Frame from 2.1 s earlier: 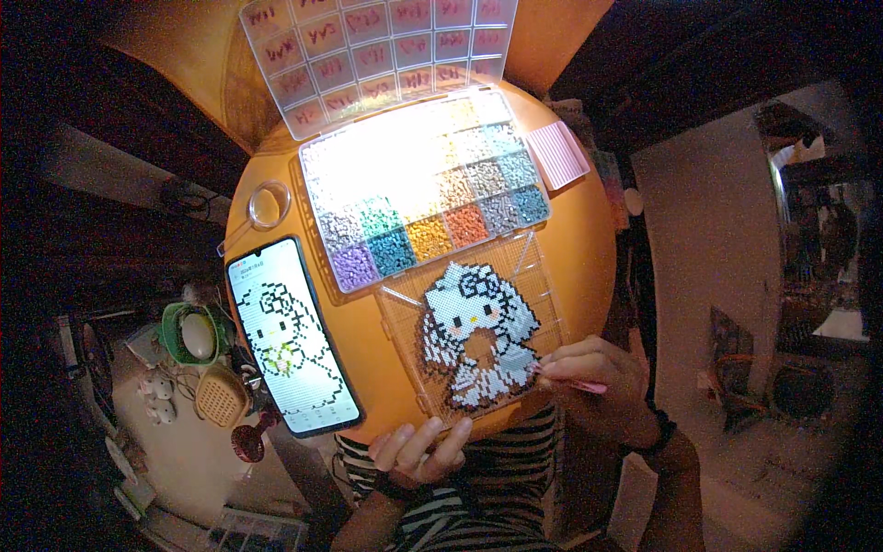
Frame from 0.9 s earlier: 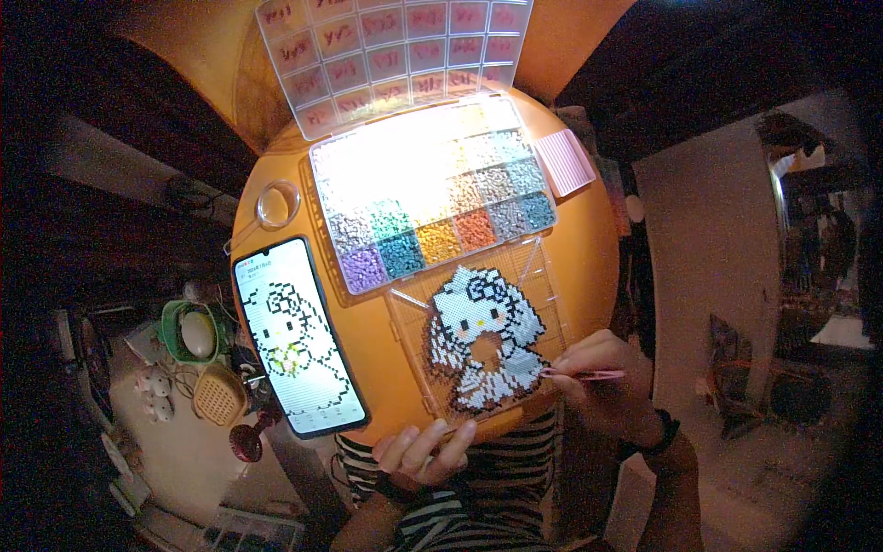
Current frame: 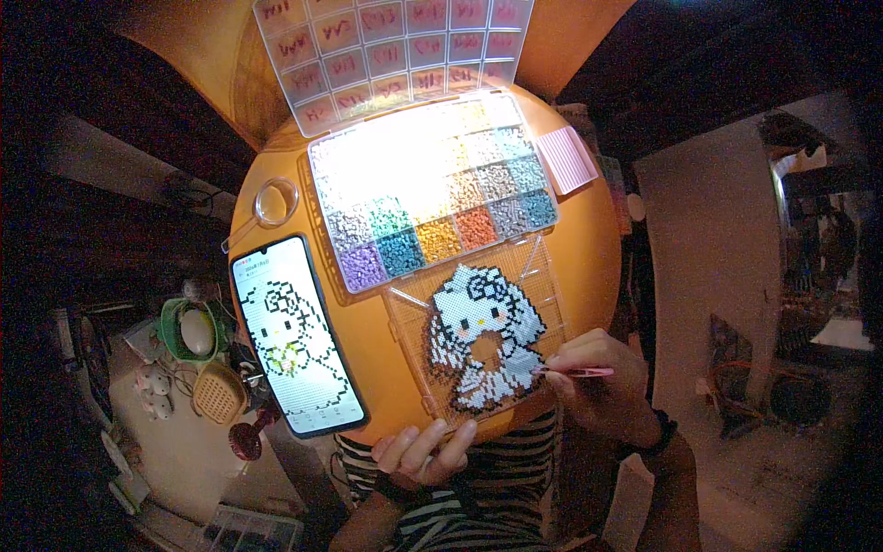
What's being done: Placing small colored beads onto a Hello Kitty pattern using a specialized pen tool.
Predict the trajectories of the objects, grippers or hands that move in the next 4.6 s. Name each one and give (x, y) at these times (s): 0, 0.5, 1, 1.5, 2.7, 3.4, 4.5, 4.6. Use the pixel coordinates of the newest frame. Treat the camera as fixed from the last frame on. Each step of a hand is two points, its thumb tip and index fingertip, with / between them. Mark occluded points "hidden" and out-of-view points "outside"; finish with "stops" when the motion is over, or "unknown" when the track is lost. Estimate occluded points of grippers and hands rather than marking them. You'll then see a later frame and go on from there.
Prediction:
pink bead pen tool: (575, 371) (574, 370) (576, 369) (606, 205) (556, 134) (552, 135) (586, 370) (584, 372)
right hand: (551, 373)/(558, 362) (551, 374)/(558, 359) (551, 373)/(559, 361) (592, 199)/(586, 193) (541, 140)/(549, 143) (538, 140)/(546, 142) (560, 374)/(568, 363) (561, 374)/(567, 363)

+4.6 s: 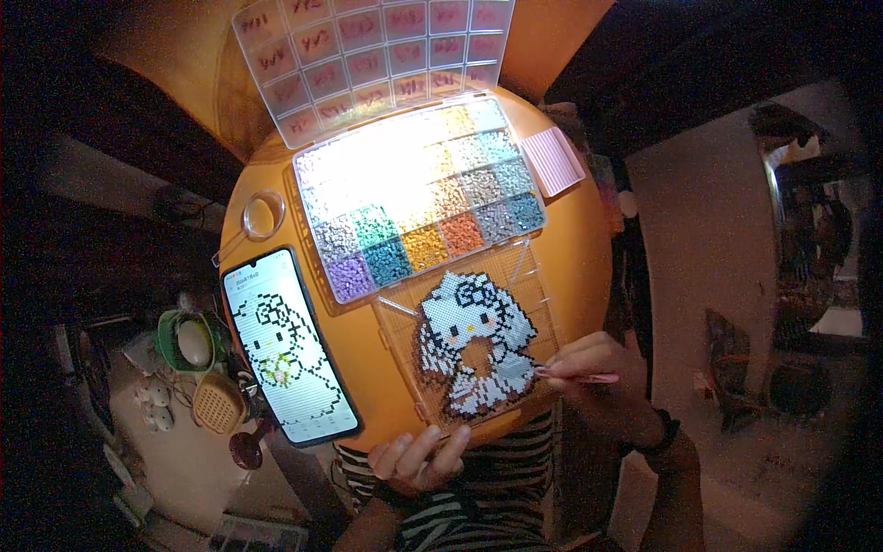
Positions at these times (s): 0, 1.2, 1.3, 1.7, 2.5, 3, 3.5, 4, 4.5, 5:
pink bead pen tool: (577, 377) (569, 387) (570, 387) (570, 388) (570, 391) (613, 269) (554, 132) stops
right hand: (553, 379)/(559, 368) (541, 387)/(551, 375) (540, 388)/(549, 374) (539, 390)/(550, 374) (541, 390)/(549, 377) (590, 271)/(585, 265) (539, 133)/(544, 138) (540, 132)/(553, 142) stops

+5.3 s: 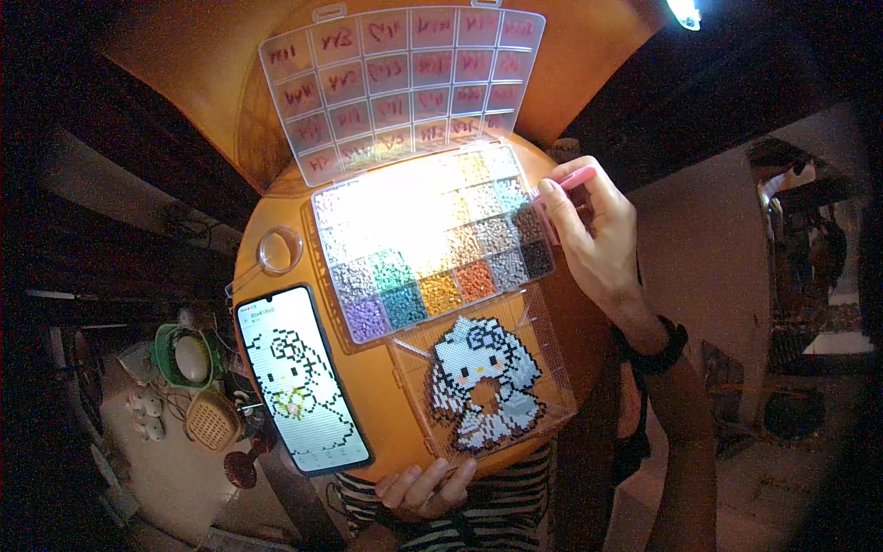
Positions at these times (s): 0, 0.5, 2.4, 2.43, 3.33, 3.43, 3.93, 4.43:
pink bead pen tool: (564, 185) (615, 216) (565, 432) (565, 432) (570, 189) (565, 188) (560, 188) (556, 187)
right hand: (550, 185)/(561, 195) (598, 216)/(600, 220) (537, 427)/(547, 420) (536, 427)/(547, 419) (554, 190)/(558, 196) (549, 188)/(557, 194) (544, 193)/(555, 195) (540, 190)/(558, 194)

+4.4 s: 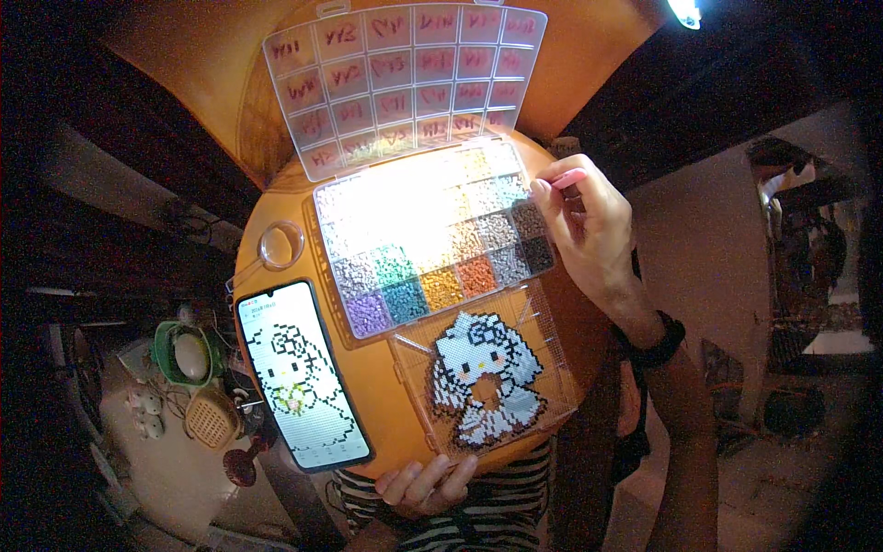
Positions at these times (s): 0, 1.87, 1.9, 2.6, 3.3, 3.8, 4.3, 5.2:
pink bead pen tool: (557, 184) (572, 427) (572, 427) (569, 429) (568, 430) (622, 327) (560, 196) (545, 190)
right hand: (542, 186)/(559, 191) (545, 429)/(556, 417) (545, 429)/(555, 418) (539, 428)/(550, 417) (540, 427)/(549, 417) (601, 325)/(607, 315) (543, 197)/(547, 201) (528, 196)/(541, 199)

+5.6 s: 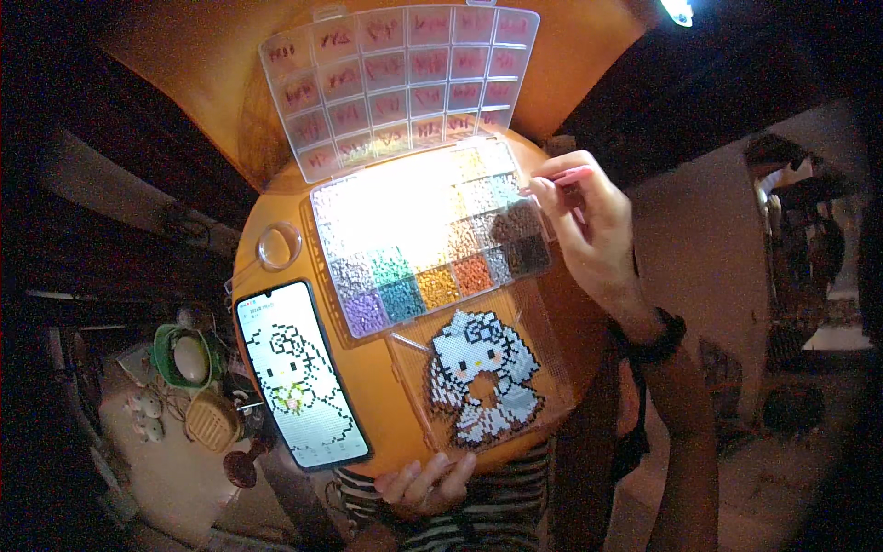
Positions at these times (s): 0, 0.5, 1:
pink bead pen tool: (560, 181) (608, 386) (576, 416)
right hand: (538, 189)/(549, 191) (588, 393)/(590, 382) (547, 417)/(560, 406)

